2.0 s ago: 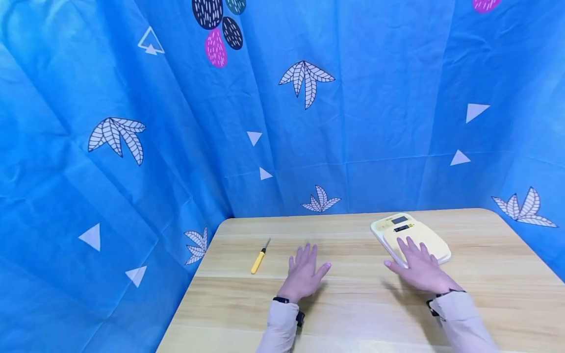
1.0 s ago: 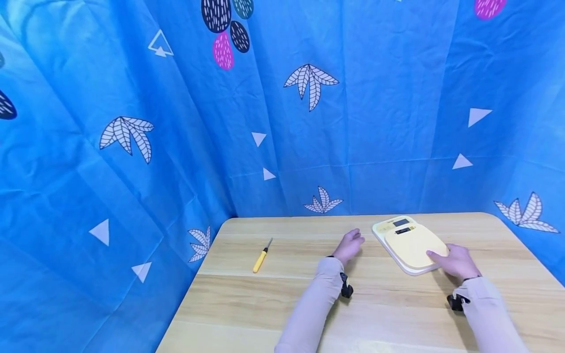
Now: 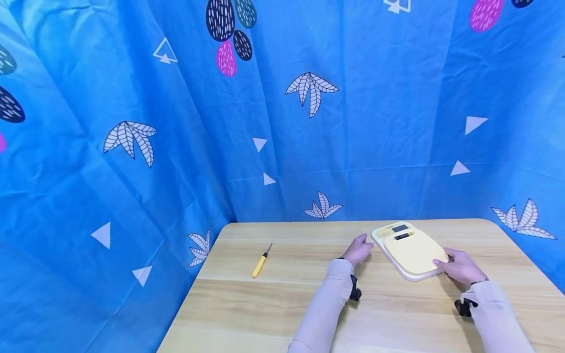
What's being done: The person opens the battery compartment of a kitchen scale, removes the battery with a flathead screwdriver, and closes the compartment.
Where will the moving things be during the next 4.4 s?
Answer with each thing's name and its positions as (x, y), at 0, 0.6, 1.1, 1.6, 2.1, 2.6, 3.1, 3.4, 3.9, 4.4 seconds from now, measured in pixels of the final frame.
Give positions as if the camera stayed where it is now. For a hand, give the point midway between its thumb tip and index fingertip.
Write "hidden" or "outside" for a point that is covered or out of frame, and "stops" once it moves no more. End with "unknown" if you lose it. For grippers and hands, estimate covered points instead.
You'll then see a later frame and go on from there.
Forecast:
pale yellow kitchen scale: (410, 250) (406, 253) (407, 254) (402, 260) (404, 262) (396, 267) (383, 272) (380, 276) stops
left hand: (368, 239) (371, 239) (372, 239) (361, 244) (366, 249) (358, 264) (348, 283) (344, 287) (342, 263) (348, 262)
right hand: (436, 255) (436, 256) (437, 255) (433, 261) (428, 279) (423, 278) (408, 267) (404, 264) (417, 280) (413, 285)

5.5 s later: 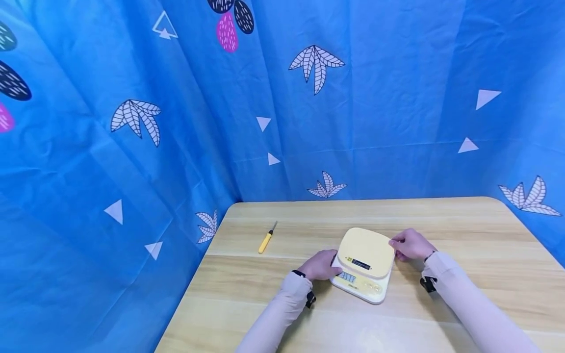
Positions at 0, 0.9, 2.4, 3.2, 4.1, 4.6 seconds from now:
pale yellow kitchen scale: (364, 264) (368, 269) (368, 268) (367, 264) (363, 251) (364, 245)
left hand: (340, 267) (350, 280) (337, 257) (339, 254) (334, 236) (333, 242)
right hand: (388, 247) (380, 243) (390, 264) (389, 262) (390, 244) (389, 248)

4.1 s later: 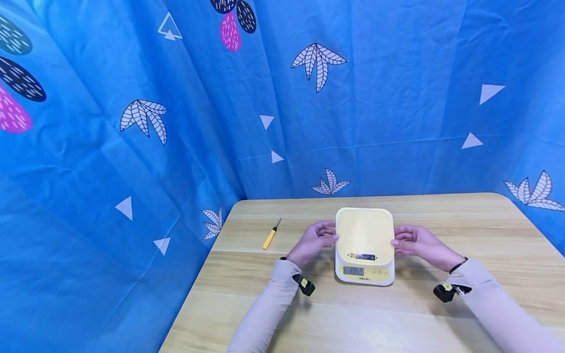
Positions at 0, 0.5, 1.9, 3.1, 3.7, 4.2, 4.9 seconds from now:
pale yellow kitchen scale: (365, 246) (365, 240) (356, 265) stops
left hand: (335, 232) (334, 237) (323, 272) (329, 267) (325, 240) (330, 231) (333, 235)
right hand: (391, 240) (390, 244) (383, 280) (383, 274) (389, 269) (383, 279) (382, 284)

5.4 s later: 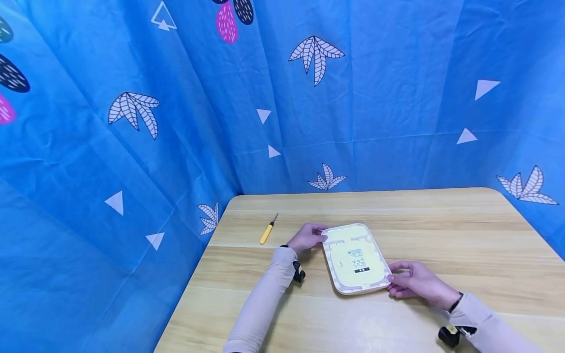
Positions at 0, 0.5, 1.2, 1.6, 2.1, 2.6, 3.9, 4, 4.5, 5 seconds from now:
small white battery cover: (345, 264) (349, 266) (359, 268) (365, 269) (366, 269) (366, 269) stops
left hand: (325, 235) (322, 244) (324, 257) (329, 261) (330, 261) (321, 252) stops
right hand: (385, 276) (392, 266) (392, 250) (387, 242) (385, 242) (385, 242) (369, 251) (367, 256) (367, 275) (370, 273)

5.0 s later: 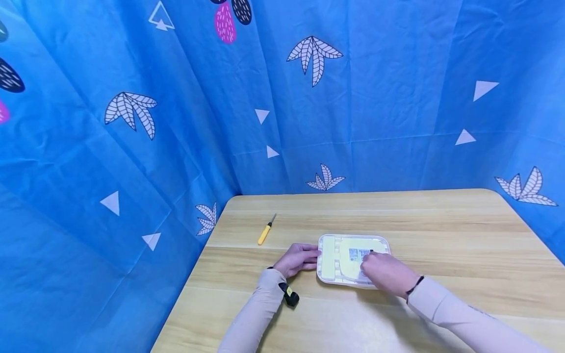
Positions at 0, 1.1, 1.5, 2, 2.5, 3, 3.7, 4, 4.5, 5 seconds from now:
small white battery cover: (359, 271) (359, 268) (358, 264) (360, 261) (369, 258) (392, 260) (415, 278) (418, 284) stops
right hand: (368, 275) (365, 275) (363, 270) (366, 264) (375, 262) (396, 261) (419, 279) (425, 288) stops

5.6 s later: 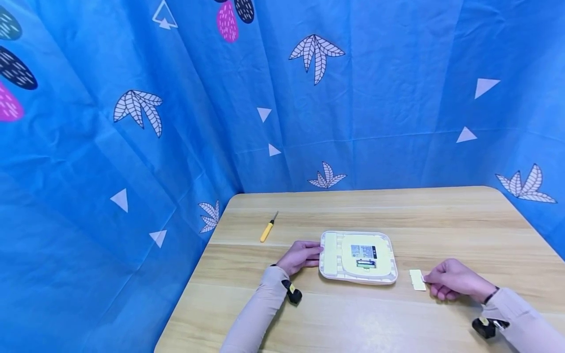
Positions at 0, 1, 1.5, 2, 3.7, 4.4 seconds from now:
right hand: (424, 286) (423, 280) (396, 245) (336, 219) (270, 240) (269, 243)

